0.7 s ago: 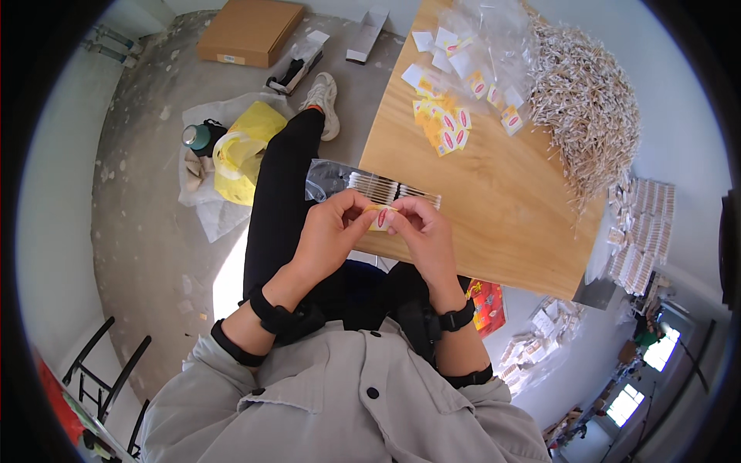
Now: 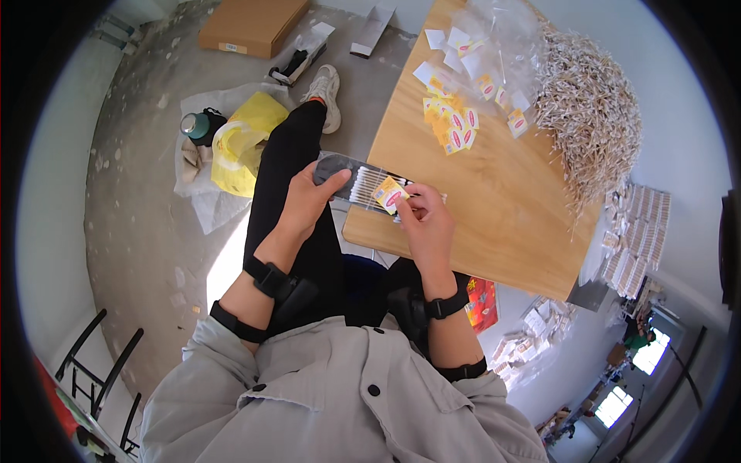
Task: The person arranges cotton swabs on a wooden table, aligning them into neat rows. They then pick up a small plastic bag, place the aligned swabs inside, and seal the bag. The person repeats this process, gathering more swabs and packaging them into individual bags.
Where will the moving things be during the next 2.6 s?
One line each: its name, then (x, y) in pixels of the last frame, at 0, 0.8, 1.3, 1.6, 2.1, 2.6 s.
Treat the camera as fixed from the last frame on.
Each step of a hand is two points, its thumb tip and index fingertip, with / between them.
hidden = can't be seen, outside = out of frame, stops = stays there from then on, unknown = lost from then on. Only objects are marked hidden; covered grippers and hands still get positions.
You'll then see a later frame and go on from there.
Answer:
single cotton swab: hidden hidden hidden hidden (470, 182) (496, 182)
left hand: (347, 174)/(342, 168) (328, 161)/(305, 143) (403, 222)/(426, 176) (412, 241)/(428, 187) (416, 259)/(425, 194) (415, 259)/(425, 194)
right hand: (399, 201)/(407, 191) (447, 195)/(457, 183) (467, 202)/(471, 190) (450, 194)/(454, 184) (474, 193)/(477, 189) (441, 192)/(458, 170)

